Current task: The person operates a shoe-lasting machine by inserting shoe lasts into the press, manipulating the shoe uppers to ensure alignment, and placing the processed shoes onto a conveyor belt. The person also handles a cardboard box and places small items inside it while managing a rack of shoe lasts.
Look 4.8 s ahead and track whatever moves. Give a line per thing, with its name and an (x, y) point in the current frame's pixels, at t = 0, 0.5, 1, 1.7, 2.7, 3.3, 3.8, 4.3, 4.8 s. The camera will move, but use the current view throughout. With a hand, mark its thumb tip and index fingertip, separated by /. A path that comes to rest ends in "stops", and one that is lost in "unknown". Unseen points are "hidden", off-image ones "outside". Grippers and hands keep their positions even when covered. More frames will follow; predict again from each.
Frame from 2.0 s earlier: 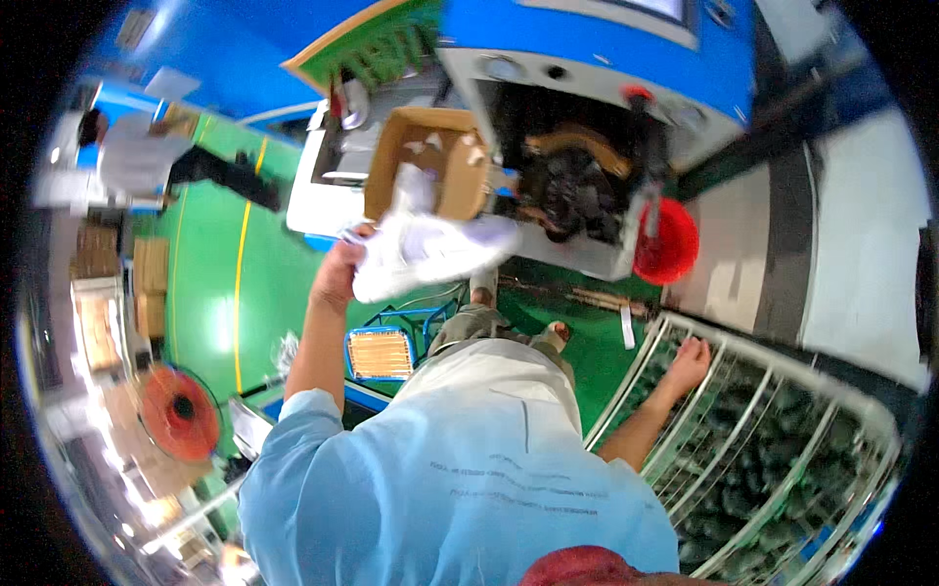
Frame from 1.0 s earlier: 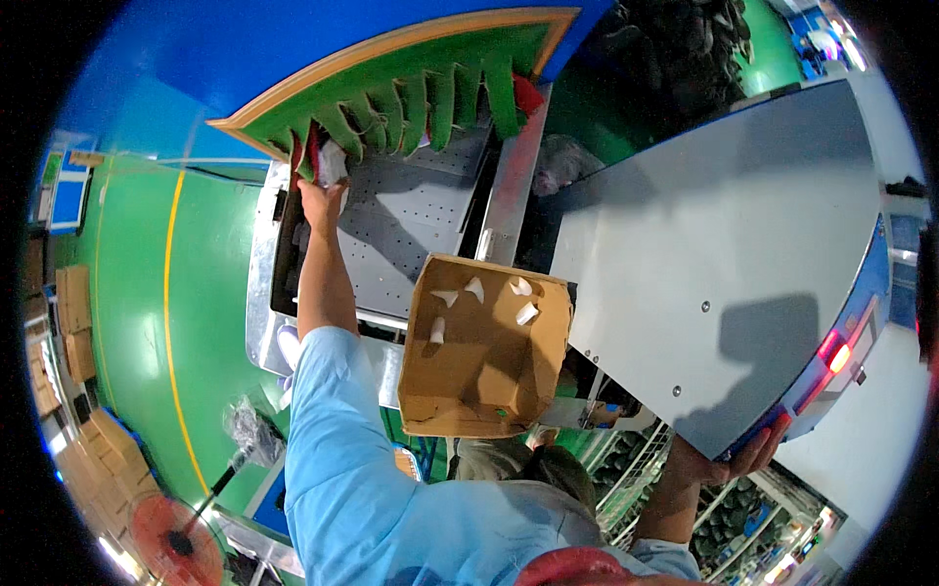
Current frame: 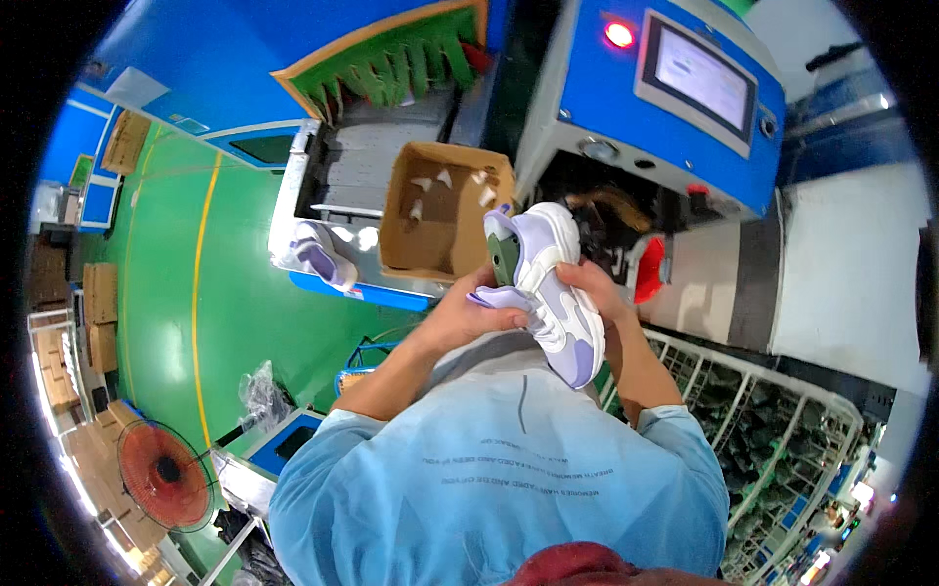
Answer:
white and lavender sneaker: (320, 256) (320, 256) (320, 256) (320, 256) (320, 256) (320, 256) (320, 256) (320, 256) (292, 256)
white and lavender sneaker: (550, 293) (629, 352) (615, 324) (609, 255) (568, 355) (619, 368) (633, 388) (551, 352) (327, 250)
dark green shoe last: (505, 256) (592, 329) (593, 288) hidden (601, 278) (649, 398) (672, 444) hidden hidden
small white plastic insert: hidden hidden (552, 288) (562, 276) (485, 233) stops
left hand: (527, 322)/(522, 270) (570, 392)/(558, 400) (559, 294)/(560, 291) (563, 280)/(561, 289) (565, 326)/(563, 347) (586, 349)/(562, 341) (591, 371)/(579, 363) (488, 341)/(486, 331) (350, 270)/(337, 275)
right hand: (560, 268)/(536, 254) (631, 345)/(628, 306) (619, 318)/(630, 286) (598, 244)/(628, 213) (612, 323)/(629, 314) (630, 409)/(643, 410) (672, 448)/(667, 452) (662, 401)/(664, 408) (584, 341)/(591, 331)

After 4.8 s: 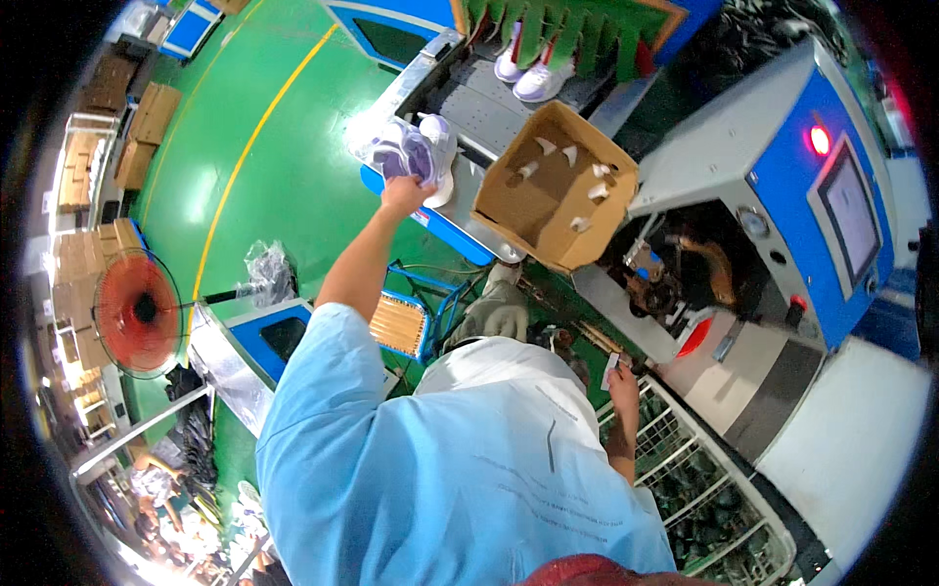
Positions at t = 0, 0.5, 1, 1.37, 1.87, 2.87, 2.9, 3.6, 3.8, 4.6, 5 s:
white and lavender sneaker: (381, 146) (311, 295) hidden hidden hidden hidden hidden hidden hidden hidden hidden
white and lavender sneaker: (425, 158) (341, 289) hidden hidden hidden hidden hidden hidden hidden hidden hidden
white and lavender sneaker: (543, 79) (543, 79) (543, 79) (543, 79) (543, 89) (660, 331) (661, 337) (648, 369) (678, 356) (694, 305) (665, 328)
dark green shoe last: hidden hidden hidden hidden hidden hidden hidden (630, 342) (680, 313) (694, 294) (700, 286)
small white plastic insert: hidden hidden hidden hidden hidden hidden hidden (628, 317) (650, 339) (594, 251) (534, 213)
left hand: (434, 189)/(417, 187) (339, 325)/(329, 322) (276, 389)/(277, 396) (495, 159)/(488, 140) (546, 106)/(531, 83) (622, 307)/(606, 309) (620, 314)/(605, 319) (635, 331)/(628, 314) (646, 348)/(653, 326) (599, 249)/(596, 263) (639, 285)/(623, 302)
right hand: (609, 369)/(618, 363) (614, 317)/(624, 294) (600, 331)/(601, 309) (763, 209)/(791, 199) (741, 223)/(783, 218) (637, 356)/(694, 317) (640, 363)/(690, 322) (651, 386)/(676, 347) (688, 360)/(705, 337) (667, 304)/(711, 297) (640, 343)/(684, 342)

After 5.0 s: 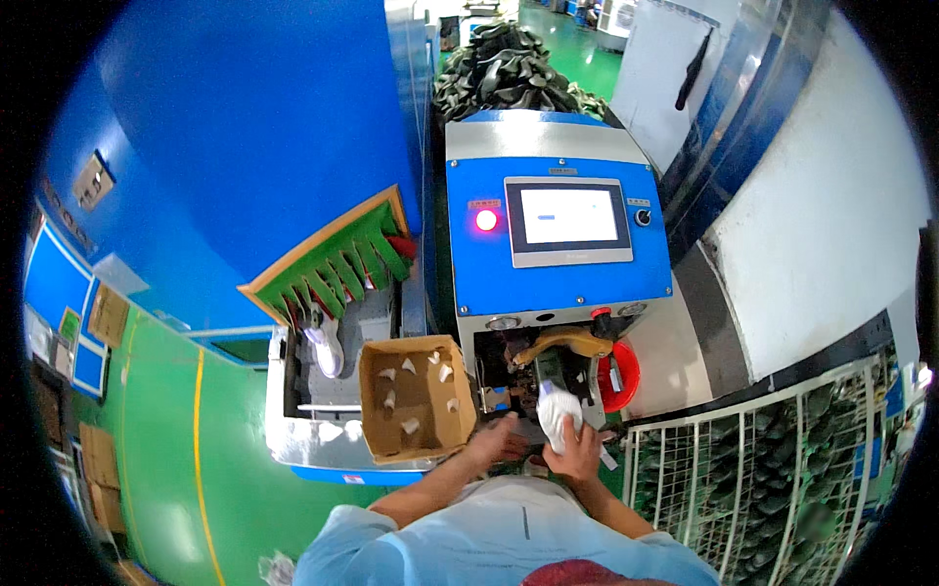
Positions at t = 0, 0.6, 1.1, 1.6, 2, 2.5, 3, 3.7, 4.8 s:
white and lavender sneaker: (559, 416) (535, 491) (549, 483) (571, 498) (417, 434) (317, 424) (321, 439) stops
white and lavender sneaker: (326, 346) (326, 346) (326, 346) (326, 346) (326, 346) (326, 346) (340, 340) (515, 432) (587, 455)
dark green shoe last: (550, 369) (547, 402) (693, 520) (719, 513) hidden hidden hidden hidden hidden
dark green shoe last: hidden hidden hidden hidden hidden (307, 308) (317, 308) (526, 452) (585, 433)
left hand: (512, 413)/(521, 428) (523, 462)/(530, 468) (531, 468)/(530, 465) (566, 489)/(555, 488) (366, 449)/(375, 440) (344, 437)/(333, 446) (346, 342)/(339, 345) (506, 480)/(495, 429) (544, 462)/(542, 457)
right hand: (554, 441)/(575, 412) (548, 421)/(547, 405) (675, 521)/(682, 531) (708, 516)/(713, 517) (637, 446)/(637, 440) (496, 315)/(507, 281) (506, 337)/(524, 298) (525, 430)/(518, 373) (597, 447)/(594, 414)

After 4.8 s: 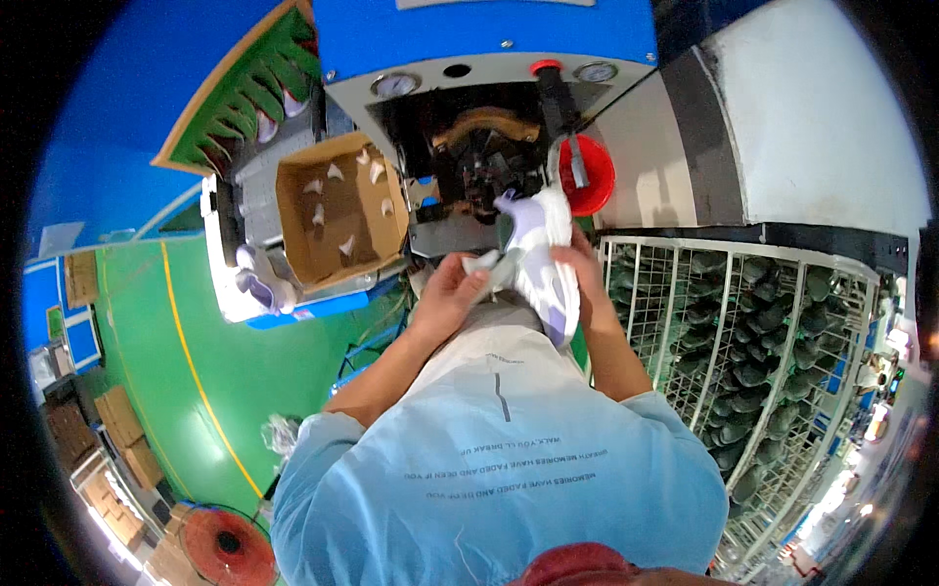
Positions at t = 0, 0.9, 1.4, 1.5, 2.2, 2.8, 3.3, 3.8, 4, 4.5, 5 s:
white and lavender sneaker: (264, 281) (264, 281) (264, 281) (264, 281) (264, 281) (264, 281) (264, 281) (261, 286) (271, 349) (369, 575) hidden
white and lavender sneaker: (540, 264) (505, 181) (518, 223) (514, 264) (499, 283) (544, 322) (323, 278) (281, 273) (292, 345) (380, 568) hidden
dark green shoe last: (506, 231) (437, 180) (404, 158) (404, 158) (676, 338) (697, 383) hidden hidden hidden hidden hidden
small white plastic insert: (481, 262) (434, 225) (389, 239) stops
left hand: (484, 270)/(483, 264) (429, 225)/(436, 236) (455, 222)/(472, 238) (476, 232)/(507, 266) (478, 280)/(469, 263) (523, 313)/(501, 309) (292, 326)/(301, 309) (298, 302)/(291, 301) (308, 371)/(300, 368) (380, 561)/(388, 560) (276, 206)/(277, 204)
right hand: (552, 255)/(550, 212) (491, 178)/(508, 130) (513, 255)/(532, 215) (518, 300)/(525, 257) (612, 342)/(630, 337) (674, 385)/(674, 387) (600, 311)/(607, 305) (525, 277)/(527, 257) (513, 260)/(513, 239) (474, 267)/(466, 248) (401, 74)/(412, 29)

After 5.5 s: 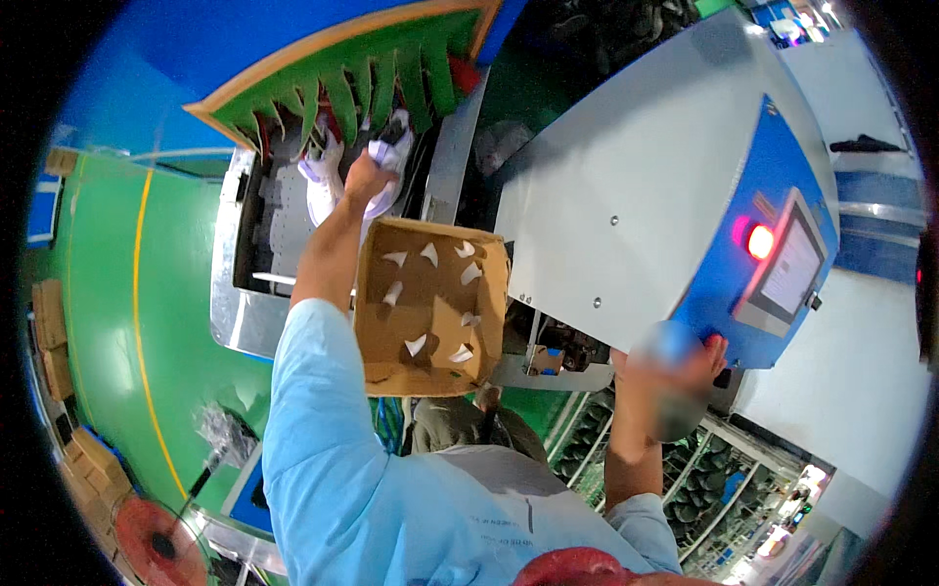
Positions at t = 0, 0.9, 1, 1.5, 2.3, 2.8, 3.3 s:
white and lavender sneaker: (387, 164) (609, 461) (602, 460) (605, 472) (614, 387) (619, 376) (596, 448)
dark green shoe last: (392, 133) (554, 414) (556, 423) (562, 447) hidden hidden (597, 359)
small white plastic insert: hidden hidden hidden hidden (569, 382) (460, 336) (484, 270)
left hand: (395, 176)/(376, 158) (551, 416)/(528, 396) (552, 422)/(536, 416) (565, 429)/(558, 426) (570, 382)/(568, 375) (478, 354)/(478, 356) (565, 391)/(571, 413)
right hand: (651, 356)/(706, 336) (573, 455)/(653, 421) (577, 451)/(627, 392) (600, 462)/(597, 404) (589, 376)/(629, 331) (592, 356)/(634, 335) (566, 459)/(597, 434)

